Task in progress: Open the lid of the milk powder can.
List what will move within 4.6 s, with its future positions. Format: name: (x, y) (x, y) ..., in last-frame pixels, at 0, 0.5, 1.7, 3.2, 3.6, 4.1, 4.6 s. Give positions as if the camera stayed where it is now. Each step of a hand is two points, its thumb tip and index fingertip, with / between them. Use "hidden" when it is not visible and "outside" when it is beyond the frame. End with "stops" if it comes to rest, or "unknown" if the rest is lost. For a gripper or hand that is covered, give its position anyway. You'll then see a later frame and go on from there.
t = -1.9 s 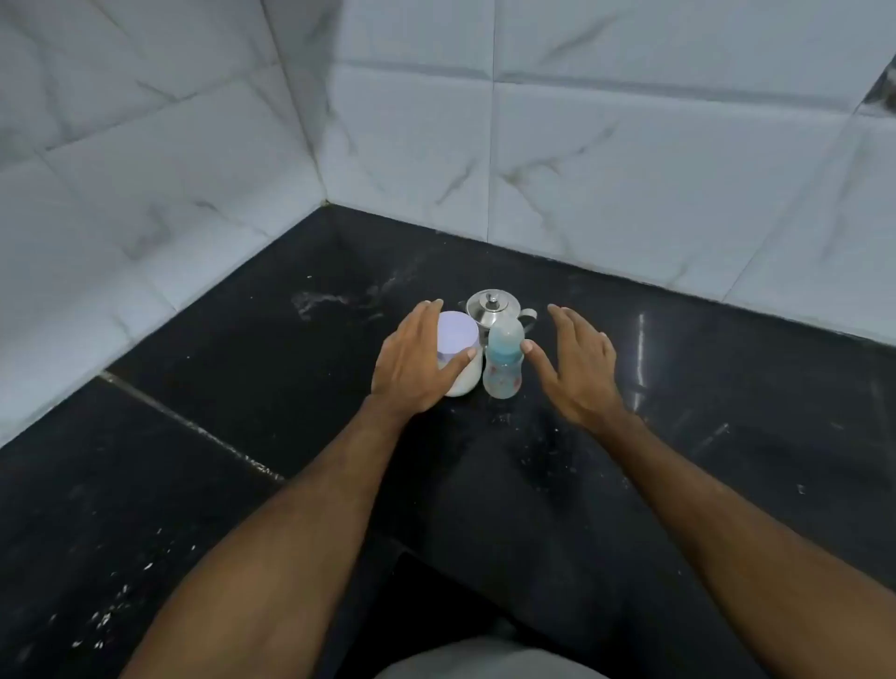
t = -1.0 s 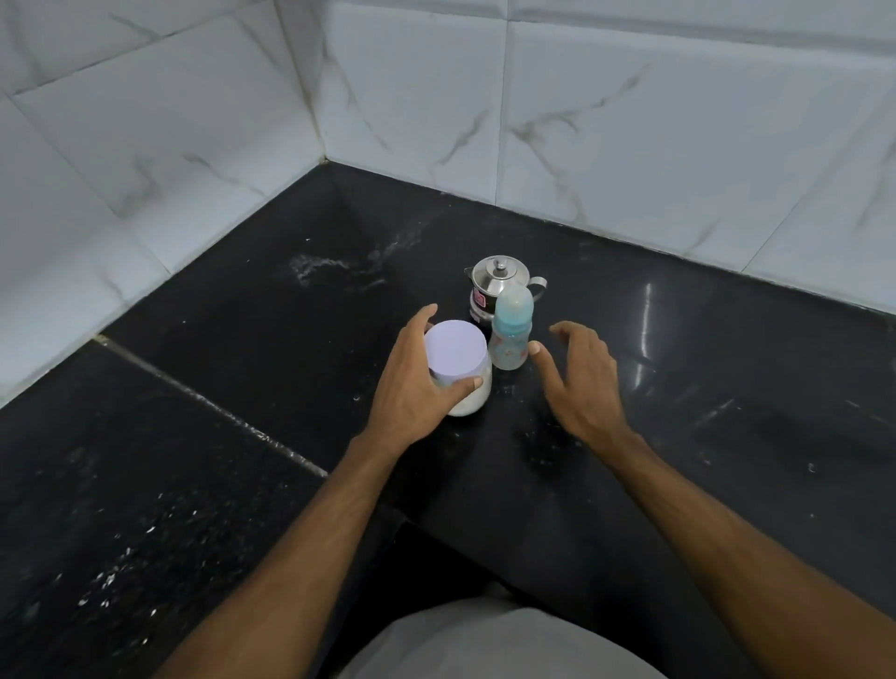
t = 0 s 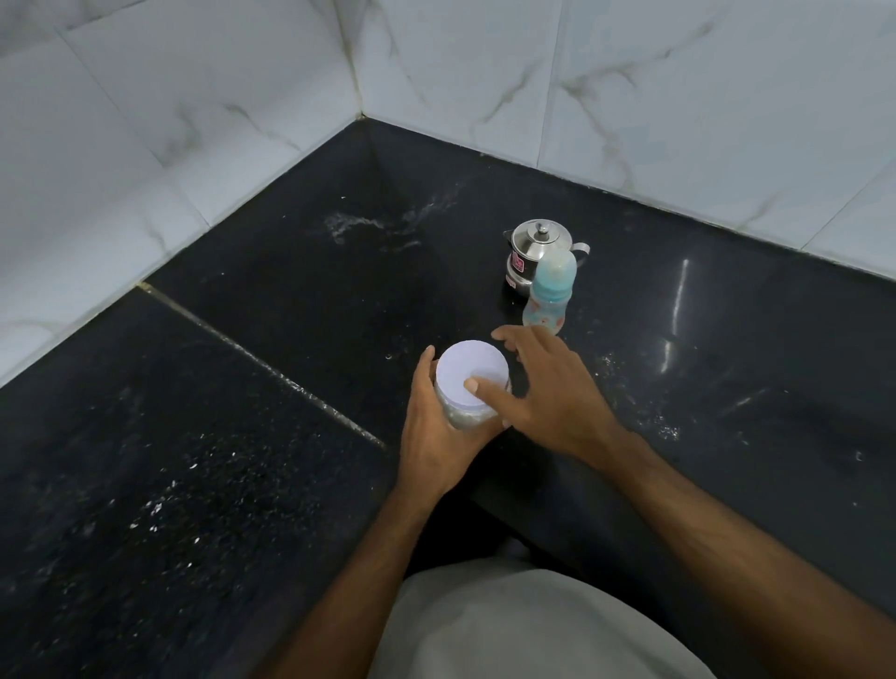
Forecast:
clear milk powder jar: (472, 406) (432, 396) stops
lavender jar lid: (472, 374) (434, 357) (430, 375) (430, 365) stops
left hand: (517, 419)/(436, 344) (482, 406)/(426, 333) (472, 415)/(437, 353) (477, 414)/(429, 341) (477, 409)/(428, 340) (479, 416)/(426, 342) (484, 416)/(429, 340)
right hand: (469, 380)/(492, 331) (413, 383)/(425, 309) (421, 400)/(394, 341) (417, 399)/(403, 317) (414, 395)/(400, 316) (411, 397)/(408, 311) (415, 393)/(418, 314)

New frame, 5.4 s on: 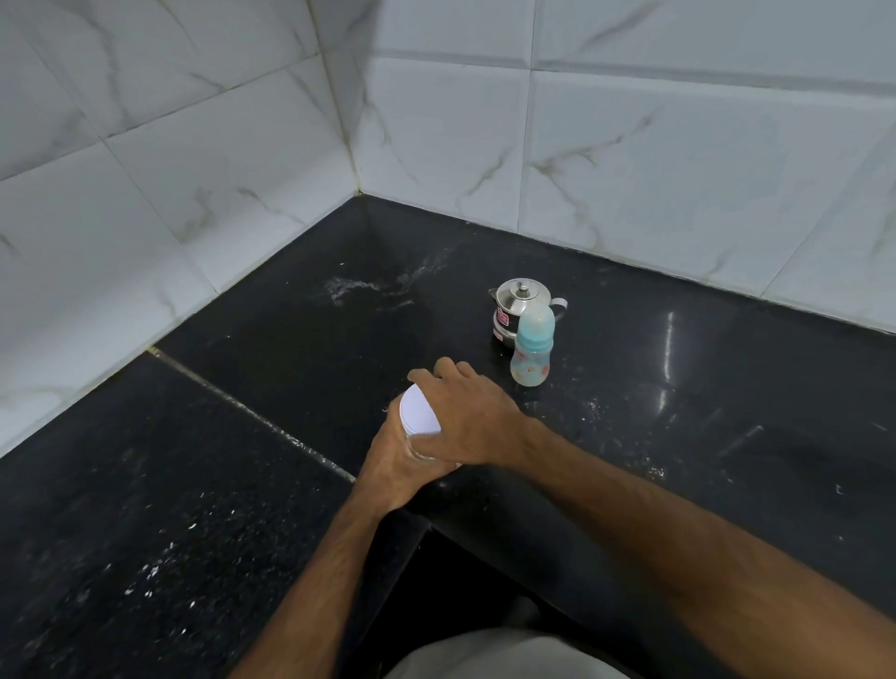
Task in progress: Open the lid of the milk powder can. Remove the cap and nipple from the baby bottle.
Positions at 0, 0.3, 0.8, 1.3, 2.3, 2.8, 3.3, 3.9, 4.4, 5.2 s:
clear milk powder jar: (419, 444) (420, 442) (419, 443) (436, 425) stops
lavender jar lid: (424, 410) (425, 407) (423, 410) (472, 400) (552, 495) stops
baby bottle: (531, 365) (531, 365) (531, 365) (531, 365) (531, 365) (531, 365) (538, 363) (581, 404) (582, 413) (575, 416)
clear bottle cap: (536, 322) (536, 322) (536, 322) (536, 322) (536, 322) (536, 322) (537, 319) (592, 365) (595, 377) (599, 375)
teal ring with nipple: (533, 343) (533, 343) (533, 343) (533, 343) (533, 343) (533, 343) (536, 340) (581, 387) (586, 395) (582, 397)
left hand: (479, 460)/(425, 391) (477, 462)/(419, 392) (471, 465)/(425, 394) (469, 462)/(427, 392) (465, 464)/(425, 393) (459, 372)/(436, 343) (555, 354)/(523, 312) (610, 393)/(589, 362) (610, 407)/(589, 379) (602, 414)/(576, 383)
right hand: (411, 439)/(407, 368) (410, 438)/(410, 365) (410, 439)/(406, 373) (450, 429)/(463, 365) (541, 541)/(556, 442) (561, 429)/(586, 377) (598, 408)/(618, 368) (586, 378)/(605, 334) (570, 391)/(587, 354) (575, 395)/(581, 358)

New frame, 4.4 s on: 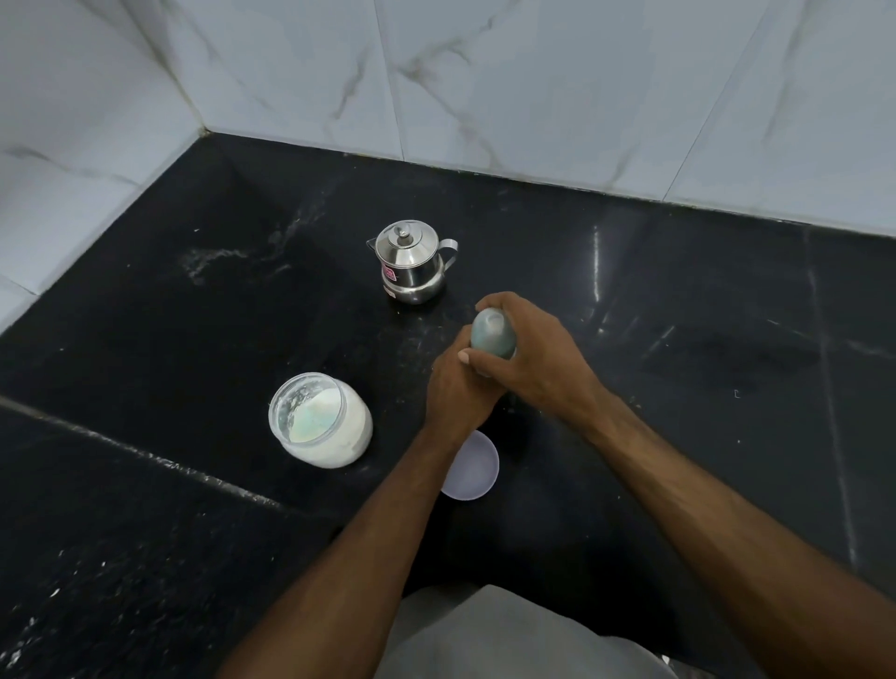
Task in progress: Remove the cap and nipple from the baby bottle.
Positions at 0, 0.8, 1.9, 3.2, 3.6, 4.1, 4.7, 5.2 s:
clear bottle cap: (491, 330) (492, 331) (605, 309) (616, 305) stops
left hand: (514, 358)/(490, 329) (509, 364)/(481, 333) (519, 371)/(491, 336) (512, 378)/(492, 338) (514, 375)/(491, 345) (526, 376)/(497, 349) (516, 375)/(476, 338) (521, 372)/(489, 338)
right hand: (462, 354)/(478, 307) (468, 357)/(471, 313) (579, 321)/(599, 287) (469, 353)/(476, 315) (472, 355)/(463, 318) (488, 359)/(460, 343) (488, 363)/(454, 330) (482, 358)/(465, 315)

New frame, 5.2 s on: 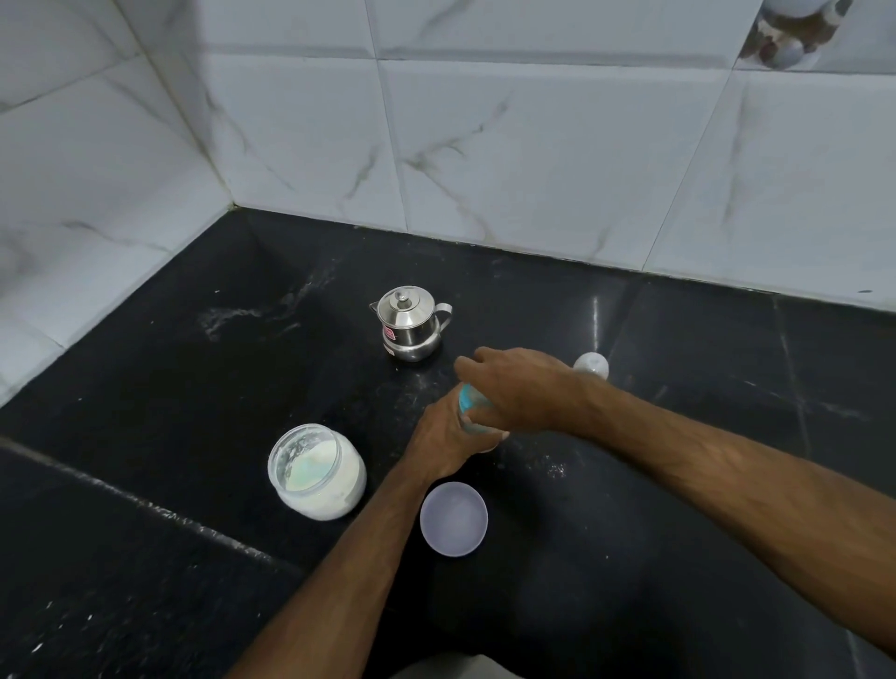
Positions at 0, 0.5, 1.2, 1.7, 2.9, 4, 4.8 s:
teal ring with nipple: (473, 400) (472, 399) (476, 406) (474, 409) (470, 400) (477, 405) (583, 434)
right hand: (468, 413)/(452, 372) (464, 416)/(452, 372) (485, 421)/(446, 394) (481, 425)/(443, 394) (463, 412)/(448, 372) (483, 417)/(449, 391) (583, 461)/(578, 397)

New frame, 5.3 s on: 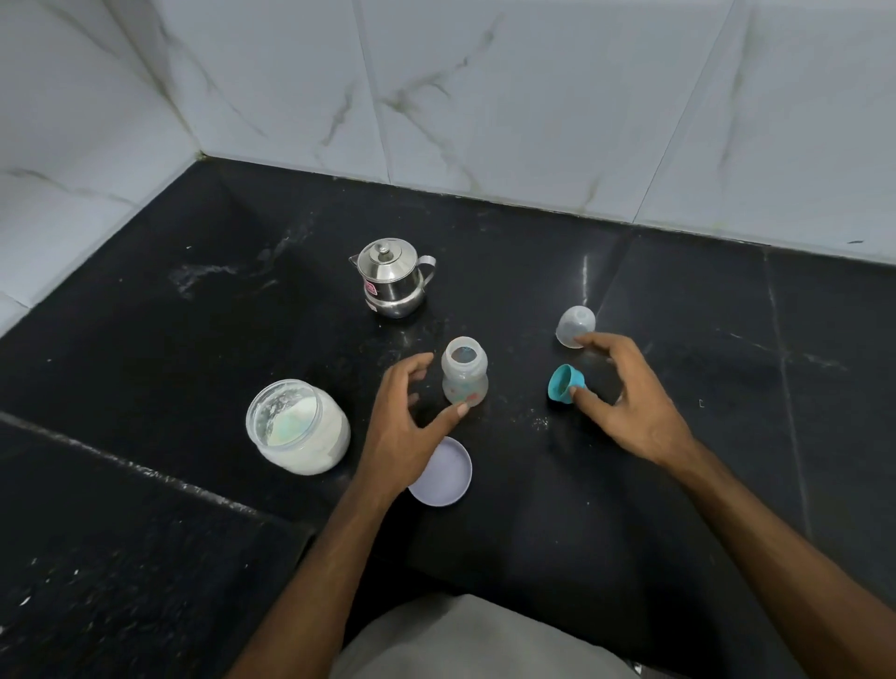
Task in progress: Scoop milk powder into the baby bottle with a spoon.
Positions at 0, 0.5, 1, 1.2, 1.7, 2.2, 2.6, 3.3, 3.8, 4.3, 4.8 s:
clear milk powder jar: (298, 427) (298, 427) (298, 427) (296, 425) (310, 436) (304, 444) (299, 453) (303, 449) (301, 446) (299, 442) (294, 433)
pale green measuring spoon: (288, 426) (288, 426) (288, 426) (288, 426) (299, 435) (291, 446) (293, 465) (288, 462) (289, 459) (287, 443) (295, 418)
left hand: (464, 408)/(434, 357) (342, 466)/(326, 460) (315, 457)/(248, 418) (325, 450)/(270, 396) (345, 466)/(284, 404) (339, 475)/(273, 418) (339, 478)/(270, 424) (342, 480)/(273, 424) (339, 476)/(272, 421) (336, 472)/(272, 415) (330, 459)/(274, 402)
right hand: (574, 388)/(579, 339) (437, 427)/(439, 406) (329, 410)/(328, 393) (297, 403)/(298, 394) (322, 432)/(334, 402) (298, 423)/(303, 419) (303, 447)/(302, 440) (310, 441)/(310, 450) (310, 441)/(307, 442) (315, 420)/(312, 420) (332, 393)/(327, 402)

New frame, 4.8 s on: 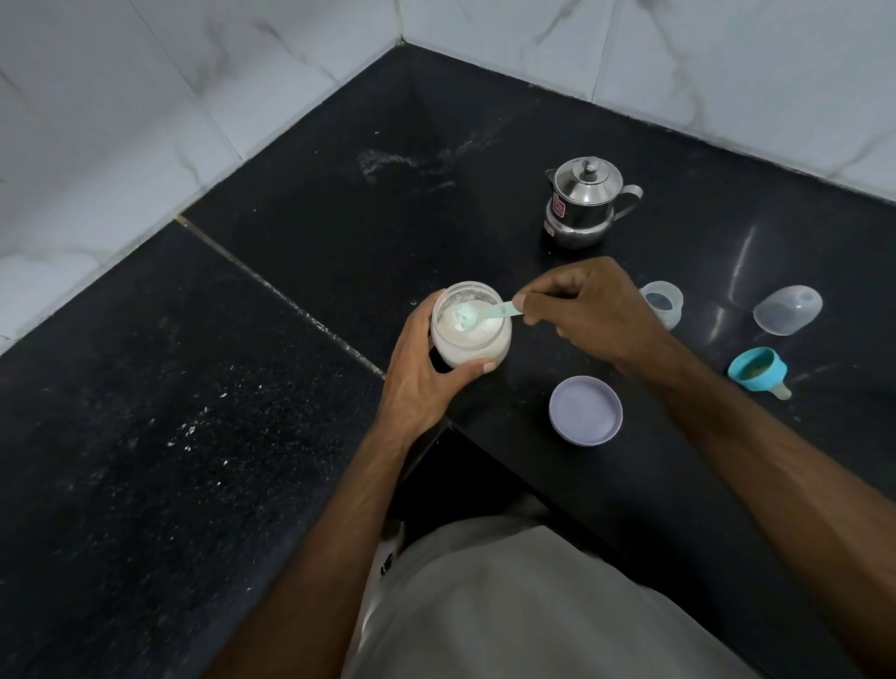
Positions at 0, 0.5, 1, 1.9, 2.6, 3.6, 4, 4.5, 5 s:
clear milk powder jar: (470, 328) (473, 323) (496, 317) stops
pale green measuring spoon: (480, 314) (497, 293) (595, 240) (692, 281) (684, 294) (670, 297) stops
left hand: (493, 363)/(454, 294) (498, 352)/(453, 283) (552, 300)/(502, 213) (670, 341)/(644, 289) (666, 341)/(648, 288) (664, 341)/(651, 288) stops
right hand: (523, 299)/(515, 307) (540, 276)/(534, 282) (656, 231)/(644, 235) (753, 278)/(743, 280) (729, 279)/(718, 275) (688, 299)/(673, 294) stops

